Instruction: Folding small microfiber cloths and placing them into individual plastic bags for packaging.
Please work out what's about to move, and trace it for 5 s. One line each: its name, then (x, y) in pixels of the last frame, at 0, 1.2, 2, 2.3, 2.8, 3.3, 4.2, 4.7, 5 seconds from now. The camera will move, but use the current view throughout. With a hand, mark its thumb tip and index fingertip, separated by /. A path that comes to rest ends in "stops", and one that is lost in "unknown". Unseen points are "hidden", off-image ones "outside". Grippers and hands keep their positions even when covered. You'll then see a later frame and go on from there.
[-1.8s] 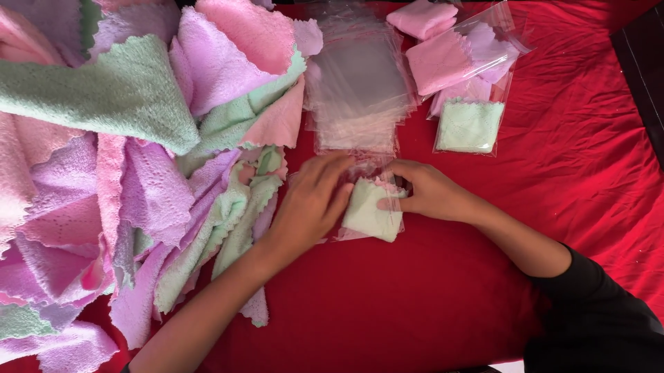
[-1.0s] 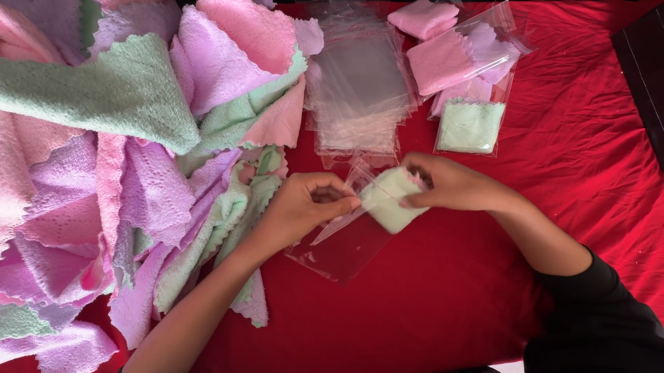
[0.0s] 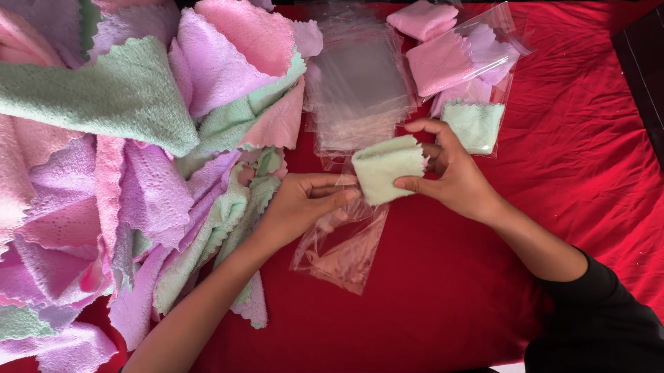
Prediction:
green and pink microfiber cloth: (389, 169) (369, 209) (358, 173) (357, 181) (364, 170) (359, 170) (366, 216) (368, 212) (372, 212)
clear plastic bag: (340, 236) (330, 245) (307, 154) (333, 164) (357, 165) (370, 170) (363, 202) stops
left hand: (353, 194)/(357, 179) (360, 200)/(367, 184) (351, 183)/(350, 166) (387, 215)/(371, 180) (376, 202)/(359, 173) (371, 219)/(379, 208) (348, 189)/(349, 181) (365, 225)/(359, 183) (369, 230)/(364, 183)
right hand: (399, 186)/(410, 128) (366, 215)/(367, 180) (376, 186)/(380, 181) (378, 190)/(382, 185) (385, 189)/(390, 185) (388, 173)/(391, 167) (397, 165)/(396, 135) (378, 209)/(369, 175) (389, 199)/(394, 190)

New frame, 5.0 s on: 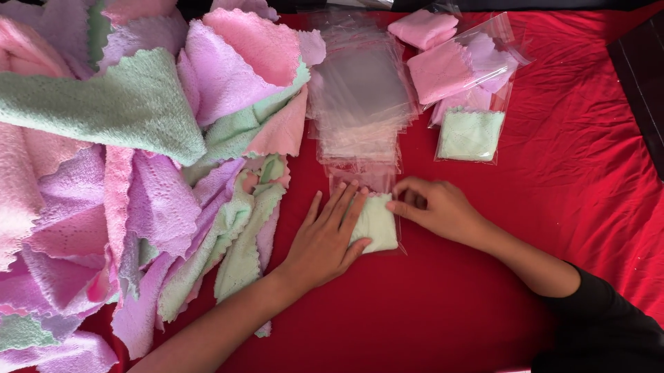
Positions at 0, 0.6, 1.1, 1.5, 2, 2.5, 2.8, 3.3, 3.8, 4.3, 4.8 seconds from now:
green and pink microfiber cloth: (376, 222) (492, 48) (496, 34) stops
clear plastic bag: (367, 207) (514, 54) (503, 42) stops
green and lilac microfiber cloth: (245, 247) (245, 247) (245, 247) (245, 247) (245, 247) (255, 255) (277, 237) (346, 247) (375, 231) (373, 225) (368, 216)
left hand: (371, 238)/(366, 191) (383, 255)/(372, 196) (377, 254)/(351, 193) (278, 164)/(264, 143) (291, 160)/(273, 163) (281, 219)/(262, 201) (321, 196)/(313, 201) (365, 221)/(357, 221) (323, 213)/(328, 212) (309, 196)/(305, 175) (346, 272)/(344, 266)
right hand: (391, 206)/(395, 197) (499, 99)/(496, 95) (385, 225)/(376, 198) (372, 251)/(359, 205) (376, 243)/(361, 207) (375, 241)/(361, 205) (376, 243)/(362, 207) (407, 275)/(371, 211) (419, 205)/(411, 201) (437, 174)/(434, 152) (408, 269)/(412, 260)

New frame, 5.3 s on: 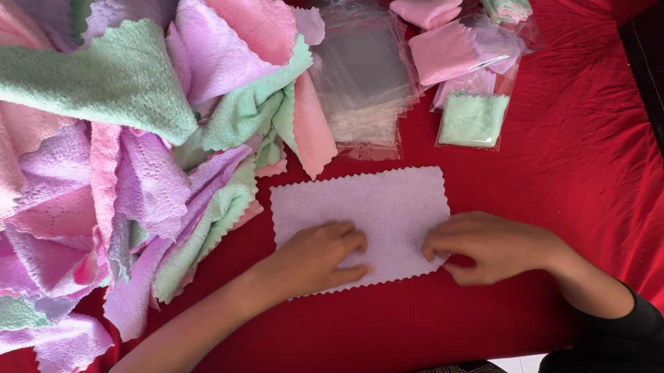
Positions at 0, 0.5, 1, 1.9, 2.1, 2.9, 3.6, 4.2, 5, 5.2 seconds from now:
green and lilac microfiber cloth: (361, 228) (363, 231) (381, 226) (397, 224) (398, 223) (374, 223) (375, 229) (374, 201) (365, 204) (365, 204)
left hand: (363, 271)/(359, 254) (313, 220)/(286, 183) (350, 214)/(335, 202) (391, 245)/(378, 190) (395, 258)/(379, 186) (363, 176)/(353, 173) (381, 259)/(391, 204) (361, 223)/(353, 218) (378, 251)/(392, 207) (378, 255)/(390, 208)
right hand: (450, 269)/(435, 262) (404, 212)/(401, 166) (408, 207)/(406, 163) (428, 220)/(448, 212) (428, 223)/(438, 218) (376, 293)/(351, 273) (412, 253)/(394, 246) (398, 201)/(390, 194) (399, 161)/(394, 153) (407, 102)/(396, 80)

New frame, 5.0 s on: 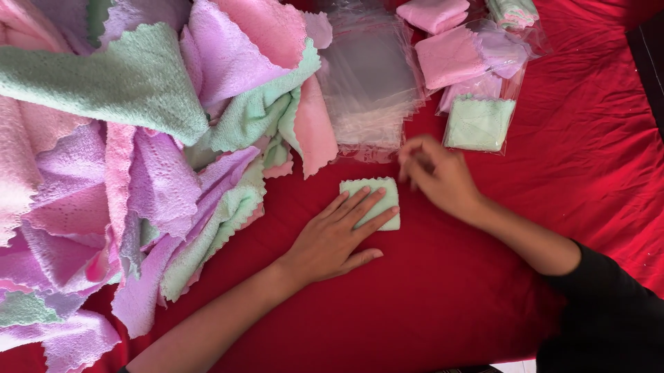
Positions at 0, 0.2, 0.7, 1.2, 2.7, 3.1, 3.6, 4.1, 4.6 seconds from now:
green and lilac microfiber cloth: (371, 204) (371, 204) (371, 204) (371, 204) (370, 205) (371, 206) (374, 207) (413, 153) (392, 151)
clear plastic bag: hidden (369, 89) (365, 162) (368, 114) (343, 206) (353, 190) (357, 248) (351, 216) (352, 220)
left hand: (382, 251)/(397, 208) (382, 255)/(395, 209) (334, 182)/(367, 174) (333, 180)/(348, 165) (332, 182)/(347, 172) (343, 214)/(367, 186) (352, 220)/(332, 191) (348, 201)/(347, 187) (352, 210)/(348, 194)
right hand: (403, 163)/(399, 154) (413, 104)/(402, 82) (381, 205)/(369, 196) (393, 138)/(396, 134) (369, 201)/(371, 171) (369, 203)/(372, 175) (381, 209)/(381, 185) (424, 173)/(428, 108) (403, 162)/(436, 103)

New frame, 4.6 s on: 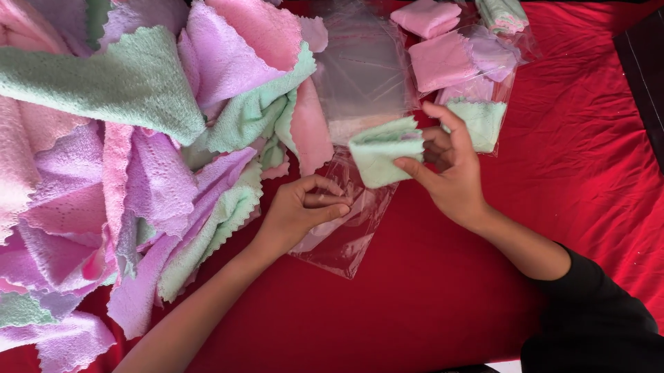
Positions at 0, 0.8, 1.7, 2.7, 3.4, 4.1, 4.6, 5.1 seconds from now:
green and lilac microfiber cloth: (387, 152) (374, 189) (358, 186) (350, 181) (344, 190) (336, 172) (361, 237) (363, 225)
clear plastic bag: (348, 220) (328, 225) (301, 171) (338, 171) (352, 190) (356, 143) (363, 213) (356, 205)
left hand: (347, 210)/(343, 194) (344, 211)/(343, 177) (342, 194)/(339, 167) (367, 205)/(375, 201) (335, 177)/(332, 165) (318, 178)/(301, 160) (339, 197)/(339, 206) (363, 245)/(359, 196)
right hand: (397, 163)/(429, 105) (384, 194)/(377, 146) (373, 179)/(368, 172) (369, 194)/(369, 177) (367, 195)/(368, 179) (413, 167)/(416, 146) (375, 207)/(374, 208) (373, 230)/(367, 184)

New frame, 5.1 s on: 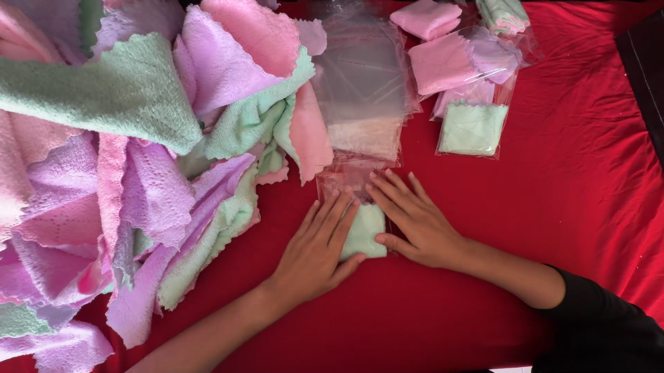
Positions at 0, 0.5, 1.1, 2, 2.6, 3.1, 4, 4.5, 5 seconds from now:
green and lilac microfiber cloth: (362, 231) (362, 230) (488, 56) (482, 28) stops
clear plastic bag: (355, 210) (355, 210) (516, 51) (504, 39) stops
green and pink microfiber cloth: (212, 236) (212, 236) (212, 236) (212, 236) (227, 236) (318, 246) (350, 224) (361, 223) (359, 225)
purple and pink microfiber cloth: (172, 247) (172, 247) (172, 247) (172, 247) (132, 295) (247, 242) (254, 259) (263, 205) (243, 212)
left hand: (363, 251)/(358, 202) (366, 254)/(358, 203) (374, 276)/(372, 217) (300, 201)/(300, 196) (256, 176)/(237, 186) (354, 234)/(340, 231) (254, 172)/(277, 156) (296, 216)/(307, 200) (337, 191)/(313, 202)
right hand: (373, 235)/(366, 189) (381, 217)/(385, 214) (515, 88)/(509, 87) (375, 256)/(359, 210) (375, 256)/(358, 209) (377, 251)/(363, 210) (421, 206)/(425, 204) (441, 192)/(449, 193) (443, 182)/(450, 174)

